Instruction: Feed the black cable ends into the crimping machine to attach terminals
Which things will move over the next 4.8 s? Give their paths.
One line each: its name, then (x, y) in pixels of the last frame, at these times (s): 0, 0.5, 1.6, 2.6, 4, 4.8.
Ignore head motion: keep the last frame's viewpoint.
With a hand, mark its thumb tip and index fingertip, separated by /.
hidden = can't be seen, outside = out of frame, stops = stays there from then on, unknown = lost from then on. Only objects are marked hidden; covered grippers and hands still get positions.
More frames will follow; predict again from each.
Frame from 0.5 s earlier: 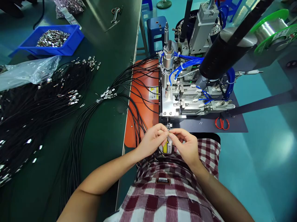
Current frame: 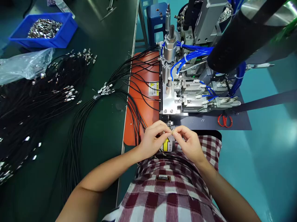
black cable with exposed wire ends: (171, 132) (171, 124) stops
left hand: (171, 133)/(172, 135) (164, 126)/(170, 125) (163, 125)/(169, 123) (165, 125)/(168, 123) stops
right hand: (174, 132)/(174, 136) (175, 124)/(176, 128) (176, 123)/(176, 126) (176, 124)/(175, 126) (176, 122)/(176, 121) (175, 122)/(175, 125)

